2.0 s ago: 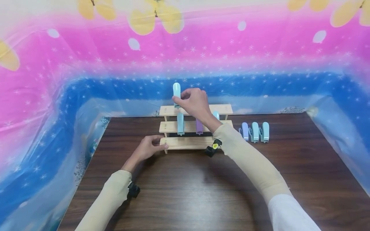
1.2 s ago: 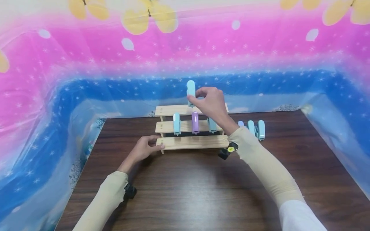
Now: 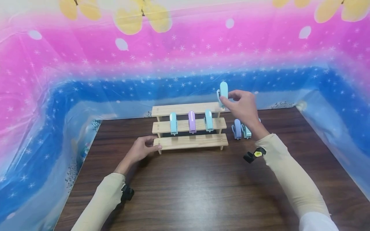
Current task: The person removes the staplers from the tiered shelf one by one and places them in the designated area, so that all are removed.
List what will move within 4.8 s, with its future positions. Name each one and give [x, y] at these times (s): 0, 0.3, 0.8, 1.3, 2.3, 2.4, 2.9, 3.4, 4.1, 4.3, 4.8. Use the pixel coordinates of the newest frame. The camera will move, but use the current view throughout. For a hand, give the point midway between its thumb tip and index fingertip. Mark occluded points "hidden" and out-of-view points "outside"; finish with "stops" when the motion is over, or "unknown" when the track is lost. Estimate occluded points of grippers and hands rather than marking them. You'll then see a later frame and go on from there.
light blue stapler: [223, 94] [233, 94] [247, 100] [259, 103] [270, 115] [270, 116] [267, 123] [267, 126] stops
right hand: [217, 98] [226, 99] [240, 102] [253, 104] [264, 115] [264, 116] [262, 122] [262, 125] [262, 126] [264, 123] [260, 116]

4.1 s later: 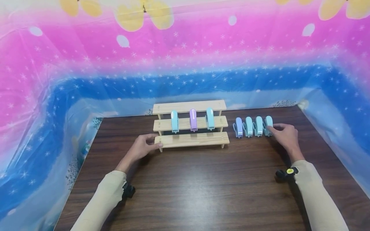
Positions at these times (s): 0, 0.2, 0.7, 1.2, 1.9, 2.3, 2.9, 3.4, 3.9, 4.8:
light blue stapler: [210, 118] [210, 118] [210, 118] [210, 118] [210, 118] [210, 118] [210, 118] [210, 119] [210, 119] [219, 116]
right hand: [264, 125] [266, 122] [262, 115] [246, 115] [222, 119] [214, 119] [207, 120] [205, 121] [206, 122] [215, 119]

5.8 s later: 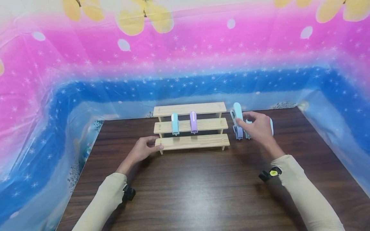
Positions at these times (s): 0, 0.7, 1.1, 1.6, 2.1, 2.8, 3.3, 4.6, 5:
light blue stapler: [237, 114] [259, 111] [274, 111] [286, 114] [286, 119] [279, 126] [278, 127] stops
right hand: [232, 117] [253, 114] [268, 114] [279, 117] [280, 122] [273, 126] [272, 128] [274, 119] [268, 113]

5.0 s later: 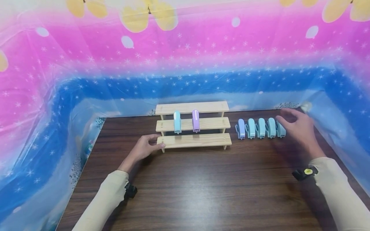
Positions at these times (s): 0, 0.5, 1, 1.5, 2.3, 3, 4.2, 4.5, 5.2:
pinkish purple stapler: [195, 121] [195, 121] [195, 121] [195, 121] [195, 121] [195, 120] [195, 120] [195, 120] [204, 118]
right hand: [271, 112] [259, 106] [241, 105] [222, 108] [202, 114] [193, 120] [192, 122] [192, 122] [201, 120]

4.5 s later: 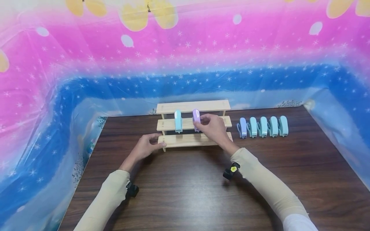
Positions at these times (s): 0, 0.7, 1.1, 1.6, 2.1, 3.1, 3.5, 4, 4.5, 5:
pinkish purple stapler: [197, 119] [206, 117] [217, 115] [234, 112] [252, 113] [282, 115] [296, 113] [298, 117] [296, 123] [294, 124]
right hand: [193, 121] [202, 119] [212, 116] [229, 114] [246, 114] [276, 115] [287, 113] [289, 117] [289, 122] [287, 123]

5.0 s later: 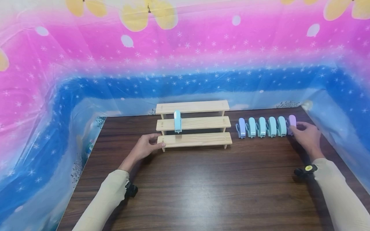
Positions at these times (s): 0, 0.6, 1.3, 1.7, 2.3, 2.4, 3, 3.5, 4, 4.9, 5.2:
right hand: [286, 123] [286, 123] [284, 109] [278, 104] [263, 102] [260, 103] [239, 108] [225, 109] [209, 112] [186, 119] [180, 121]

